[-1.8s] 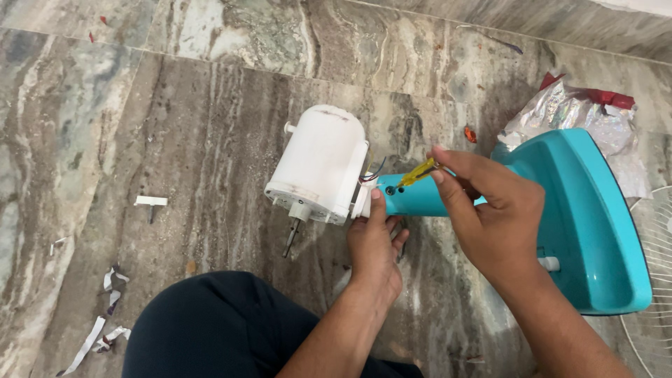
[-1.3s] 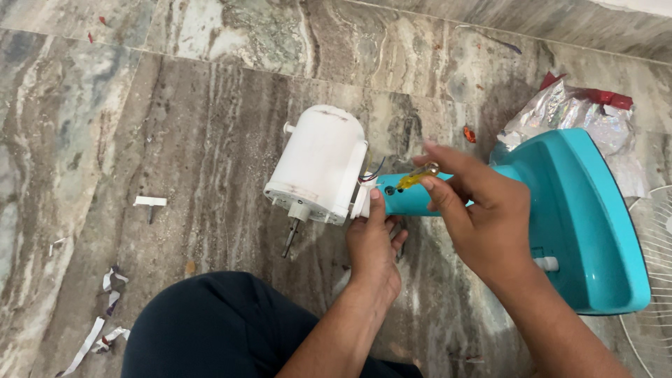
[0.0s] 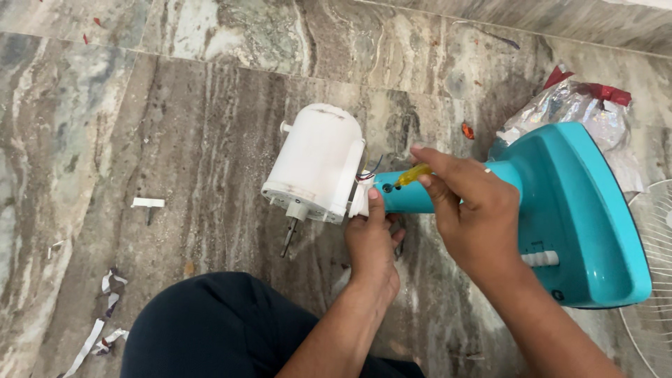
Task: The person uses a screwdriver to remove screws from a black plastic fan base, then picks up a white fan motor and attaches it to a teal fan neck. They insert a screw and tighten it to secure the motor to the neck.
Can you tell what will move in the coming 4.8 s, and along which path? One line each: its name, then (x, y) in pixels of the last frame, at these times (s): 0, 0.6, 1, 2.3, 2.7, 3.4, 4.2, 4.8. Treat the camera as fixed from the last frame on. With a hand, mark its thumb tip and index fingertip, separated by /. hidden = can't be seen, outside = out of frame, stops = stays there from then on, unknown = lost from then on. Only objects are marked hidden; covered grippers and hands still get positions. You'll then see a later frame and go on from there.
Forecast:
right hand: (424, 175)/(420, 147) (420, 177)/(415, 144) (409, 184)/(417, 147) (408, 189)/(403, 163) (408, 186)/(417, 164) (408, 179)/(417, 163) (417, 177)/(416, 151) (418, 178)/(412, 148)

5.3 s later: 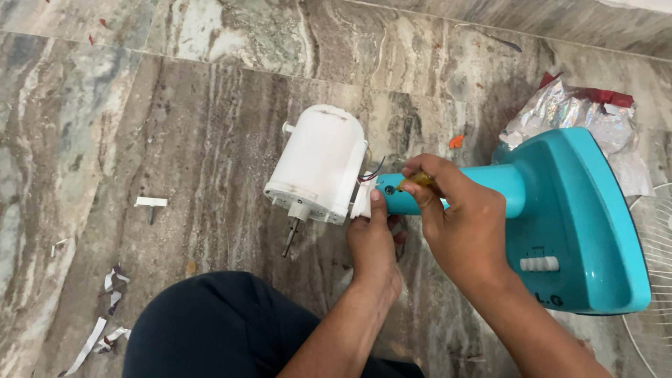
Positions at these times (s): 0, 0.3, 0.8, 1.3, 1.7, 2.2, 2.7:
right hand: (408, 183)/(412, 164) (406, 184)/(415, 163) (419, 182)/(416, 144) (412, 179)/(418, 168) (422, 190)/(409, 159) (429, 181)/(430, 164) (420, 183)/(402, 174)

